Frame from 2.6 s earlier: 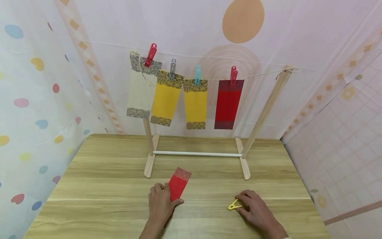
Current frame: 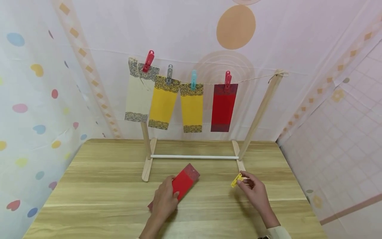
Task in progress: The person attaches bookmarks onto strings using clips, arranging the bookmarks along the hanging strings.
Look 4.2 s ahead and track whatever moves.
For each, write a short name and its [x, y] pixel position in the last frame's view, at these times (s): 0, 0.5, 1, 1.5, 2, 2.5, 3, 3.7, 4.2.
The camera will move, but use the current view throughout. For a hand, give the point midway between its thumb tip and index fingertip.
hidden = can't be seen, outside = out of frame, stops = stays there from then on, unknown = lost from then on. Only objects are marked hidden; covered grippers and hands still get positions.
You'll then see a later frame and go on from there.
red bookmark with patterned ends: [175, 188] [179, 185] [183, 182] [186, 180] [189, 178] [192, 175] [195, 173] [198, 169] [203, 165]
yellow clip: [238, 180] [240, 178] [242, 176] [244, 172] [245, 167] [245, 166] [249, 164] [249, 161] [250, 158]
left hand: [168, 184] [170, 180] [173, 178] [176, 177] [179, 174] [182, 172] [185, 169] [188, 166] [192, 162]
right hand: [229, 175] [232, 172] [233, 170] [235, 166] [236, 163] [236, 161] [239, 158] [239, 156] [241, 153]

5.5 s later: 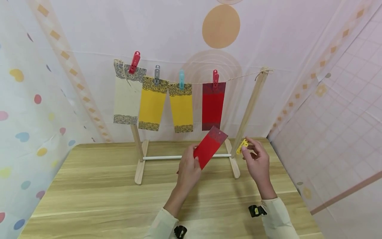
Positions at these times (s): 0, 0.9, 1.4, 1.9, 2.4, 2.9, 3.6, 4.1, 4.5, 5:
red bookmark with patterned ends: [204, 153] [207, 145] [209, 143] [212, 139] [215, 133] [217, 130] [221, 124] [223, 116] [225, 113] [224, 104]
yellow clip: [242, 147] [245, 140] [248, 135] [248, 130] [249, 123] [253, 116] [253, 106] [253, 99] [252, 95] [252, 88]
left hand: [191, 151] [194, 144] [195, 142] [198, 138] [200, 133] [201, 130] [204, 124] [207, 118] [208, 115] [206, 108]
right hand: [235, 142] [238, 136] [241, 131] [240, 127] [243, 120] [246, 113] [247, 103] [246, 98] [247, 93] [246, 87]

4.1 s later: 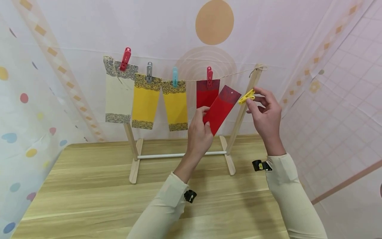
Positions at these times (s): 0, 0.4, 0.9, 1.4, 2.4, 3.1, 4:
red bookmark with patterned ends: [218, 114] [219, 111] [218, 102] [218, 100] [222, 100] [225, 99] [227, 99]
yellow clip: [247, 97] [247, 93] [246, 85] [247, 78] [248, 66] [245, 68] [243, 73]
left hand: [202, 116] [202, 113] [200, 106] [201, 103] [205, 102] [207, 102] [209, 102]
right hand: [241, 95] [241, 91] [240, 84] [240, 75] [239, 62] [238, 61] [236, 64]

